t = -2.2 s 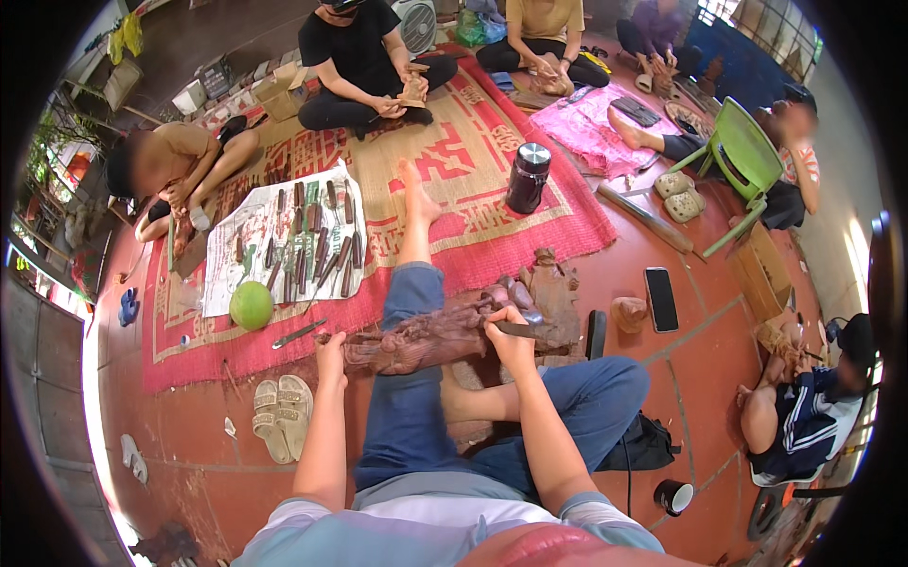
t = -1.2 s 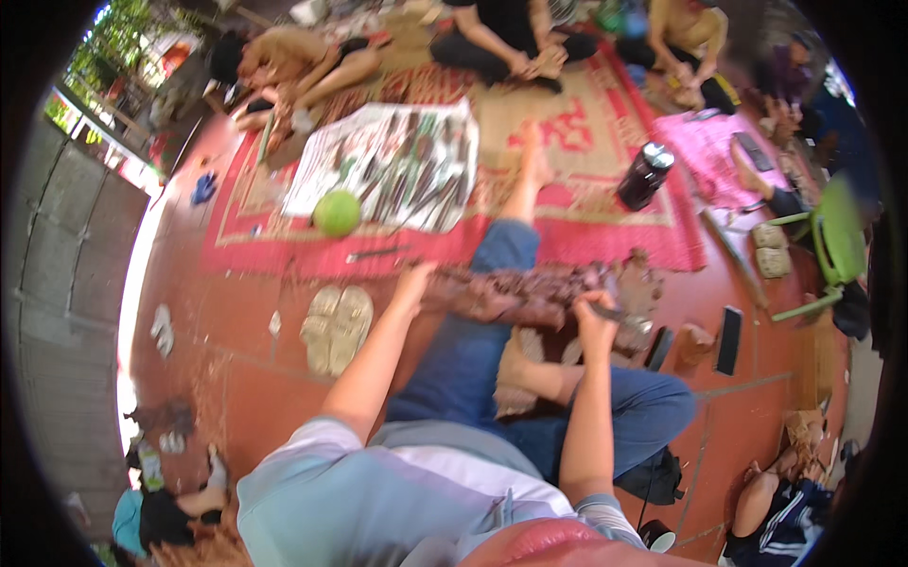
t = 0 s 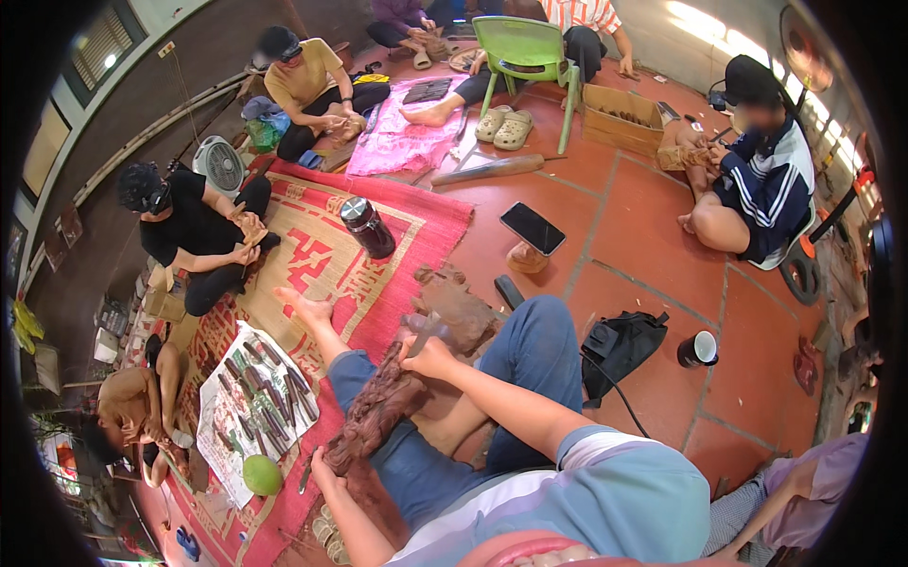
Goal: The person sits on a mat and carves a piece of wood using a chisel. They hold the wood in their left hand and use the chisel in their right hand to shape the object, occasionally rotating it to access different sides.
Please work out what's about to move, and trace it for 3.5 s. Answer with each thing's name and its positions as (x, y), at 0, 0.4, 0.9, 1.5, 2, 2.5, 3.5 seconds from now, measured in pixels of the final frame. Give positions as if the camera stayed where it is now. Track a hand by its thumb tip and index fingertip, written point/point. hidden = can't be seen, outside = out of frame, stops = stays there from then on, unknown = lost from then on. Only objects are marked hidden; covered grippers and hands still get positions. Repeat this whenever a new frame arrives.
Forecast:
carved reddish-brown wooden statue: (380, 401) (380, 396) (373, 396) (387, 384) (397, 391) stops
flat metal chisel: (421, 337) (423, 336) (420, 317) (462, 292) (482, 279) (471, 269) (499, 270)
left hand: (318, 446)/(331, 439) (319, 439)/(332, 431) (303, 451)/(315, 445) (426, 454)/(431, 435) outside outside outside
right hand: (404, 364)/(405, 358) (405, 354)/(409, 352) (404, 349)/(404, 345) (441, 300)/(440, 295) (454, 295)/(454, 290) (443, 288)/(446, 281) (462, 281)/(462, 280)

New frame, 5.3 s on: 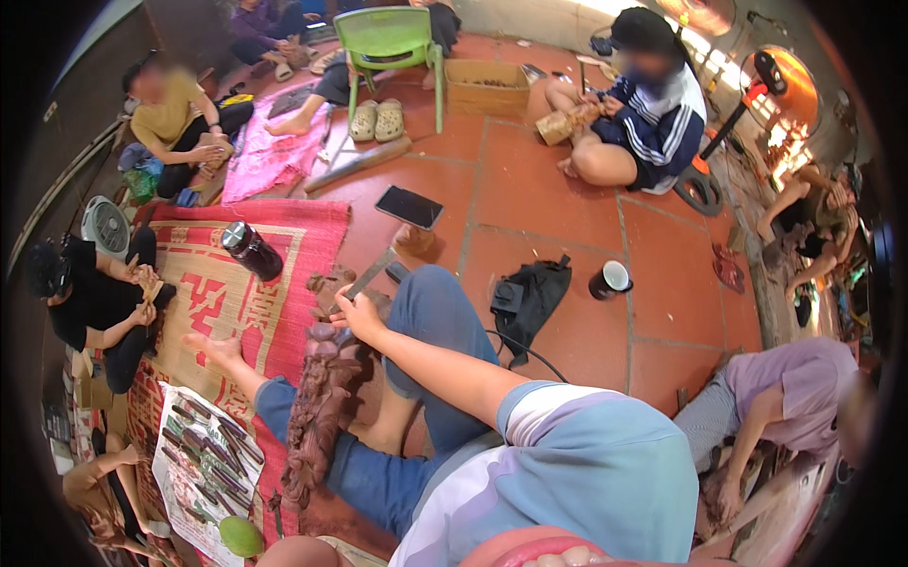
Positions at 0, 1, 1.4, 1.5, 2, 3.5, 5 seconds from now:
carved reddish-brown wooden statue: (319, 411) (325, 426) (319, 418) (319, 414) (323, 441) (318, 428) (325, 429)
flat metal chisel: (367, 276) (319, 335) (318, 298) (325, 272) (353, 323) (322, 346) (311, 343)
right hand: (335, 298)/(335, 298) (318, 371)/(315, 361) (312, 338)/(311, 334) (315, 315)/(313, 311) (341, 357)/(341, 353) (339, 379)/(332, 377) (329, 381)/(322, 376)

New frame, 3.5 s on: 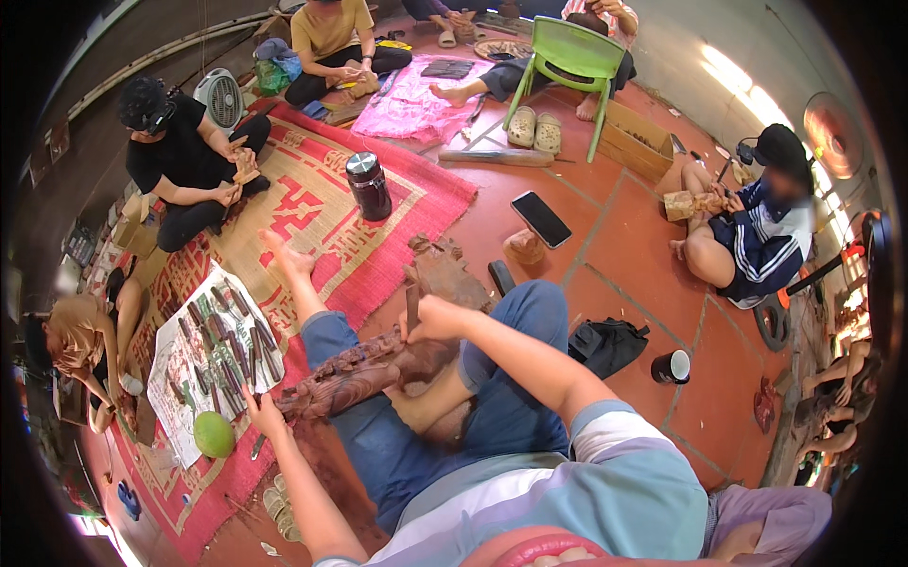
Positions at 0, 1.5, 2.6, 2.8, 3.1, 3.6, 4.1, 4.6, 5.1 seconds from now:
carved reddish-brown wooden statue: (355, 374) (363, 376) (356, 380) (381, 373) (372, 375) (371, 378) (371, 378) (376, 374) (377, 374)
flat metal chisel: (413, 303) (404, 296) (408, 280) (451, 254) (423, 288) (430, 290) (436, 299) (466, 263) (442, 281)
left hand: (264, 397)/(243, 383) (257, 392)/(258, 382) (263, 398)/(262, 387) stops
right hand: (412, 341)/(407, 336) (402, 338)/(398, 331) (406, 319)/(408, 315) (425, 295)/(426, 291) (412, 328)/(415, 322) (416, 318)/(419, 314) (417, 326)/(419, 322) (435, 284)/(438, 282) (421, 320)/(421, 315)

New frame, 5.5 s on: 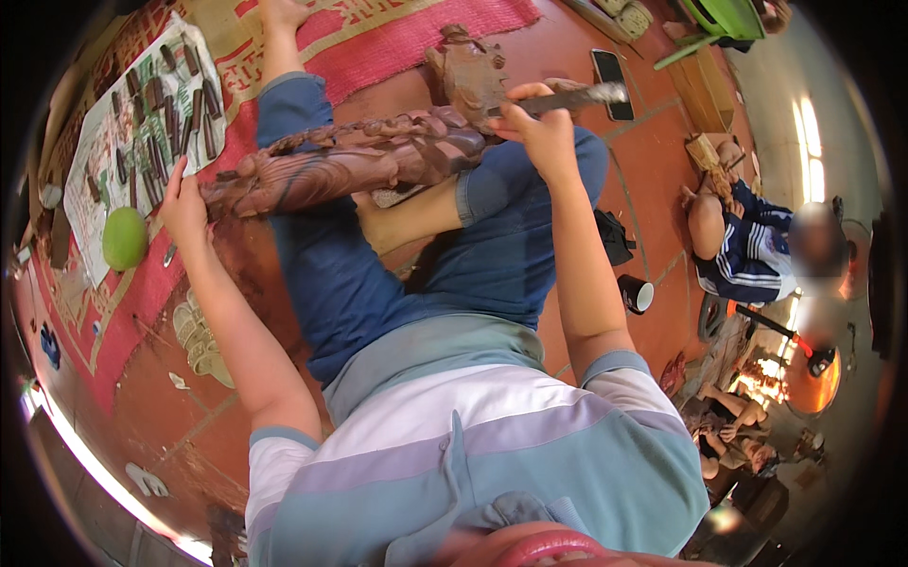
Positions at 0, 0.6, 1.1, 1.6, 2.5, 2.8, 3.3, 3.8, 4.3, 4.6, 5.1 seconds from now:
carved reddish-brown wooden statue: (343, 162) (325, 175) (321, 178) (327, 179) (319, 182) (321, 179) (319, 173) (342, 73) (389, 88) (413, 118) (435, 100)
flat metal chisel: (558, 101) (476, 94) (466, 96) (496, 81) (479, 104) (483, 109) (524, 89) (507, 100) (511, 107) (526, 129) (512, 160)
left hand: (189, 177)/(184, 156) (178, 196)/(173, 176) (179, 200)/(175, 180) (181, 203)/(177, 183) (184, 202)/(179, 181) (185, 198)/(183, 184) (182, 188)/(188, 183) outside outside (425, 27)/(410, 14) (434, 45)/outside
right hand: (506, 104)/(508, 100) (441, 123)/(446, 117) (439, 127)/(441, 120) (446, 123)/(452, 117) (447, 127)/(450, 125) (452, 125)/(459, 121) (465, 112)/(472, 109) (459, 90)/(472, 88) (457, 89)/(464, 88) (474, 106)/(478, 99) (461, 106)/(473, 102)

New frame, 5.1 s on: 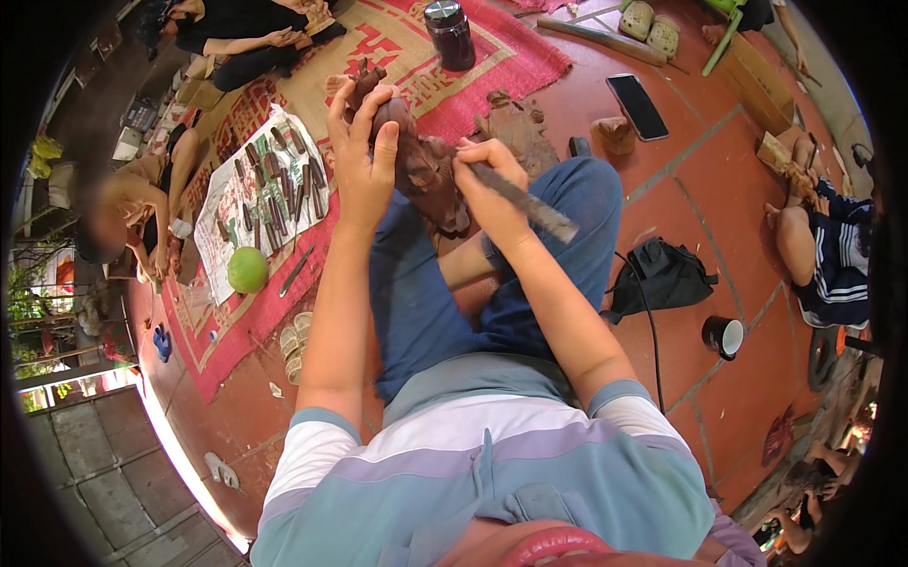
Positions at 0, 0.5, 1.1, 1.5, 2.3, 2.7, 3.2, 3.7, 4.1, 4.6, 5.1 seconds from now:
flat metal chisel: (516, 196) (509, 173) (524, 180) (533, 176) (508, 160) (522, 138) (513, 127) (565, 157) (561, 152) (488, 48) (498, 42)
left hand: (397, 123)/(388, 93) (399, 121)/(391, 93) (397, 122)/(389, 93) (395, 127)/(385, 89) (400, 124)/(390, 88) (401, 125)/(393, 90) (403, 125)/(393, 90) (376, 189)/(353, 164) (391, 201)/(365, 172) (358, 84)/(378, 80) (352, 92)/(371, 85)
right hand: (462, 159)/(469, 154) (456, 151)/(462, 150) (465, 155)/(471, 158) (470, 153)/(474, 152) (452, 145)/(458, 146) (457, 140)/(459, 139) (455, 137)/(461, 136) (507, 146)/(514, 144) (509, 138)/(509, 132) (428, 100)/(434, 91) (440, 90)/(444, 85)

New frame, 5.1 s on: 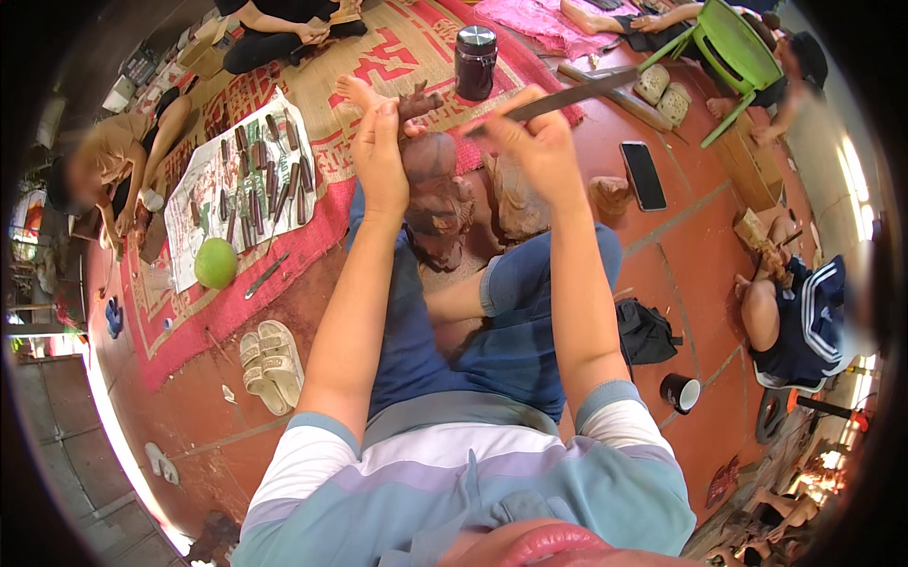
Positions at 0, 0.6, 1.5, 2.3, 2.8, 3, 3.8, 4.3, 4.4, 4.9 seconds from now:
carved reddish-brown wooden statue: (433, 187) (429, 187) (450, 178) (455, 170) (449, 166) (441, 184) (460, 210) (433, 181) (428, 189) (401, 216)
flat metal chisel: (556, 101) (570, 99) (607, 198) (490, 82) (509, 72) (637, 128) (589, 198) (593, 206) (588, 203) (572, 218)
left hand: (385, 107)/(406, 104) (381, 109)/(401, 104) (442, 194)/(404, 145) (472, 189)/(406, 129) (469, 189)/(402, 127) (419, 154)/(397, 126) (427, 85)/(460, 122) (411, 69)/(433, 86) (408, 97)/(412, 83) (357, 156)/(323, 109)
right hand: (484, 133)/(489, 129) (484, 124)/(490, 120) (553, 193)/(558, 182) (451, 100)/(448, 90) (459, 95)/(463, 86) (587, 111)/(598, 104) (553, 189)/(559, 184) (557, 194)/(561, 187) (555, 191)/(557, 184) (532, 203)/(534, 196)

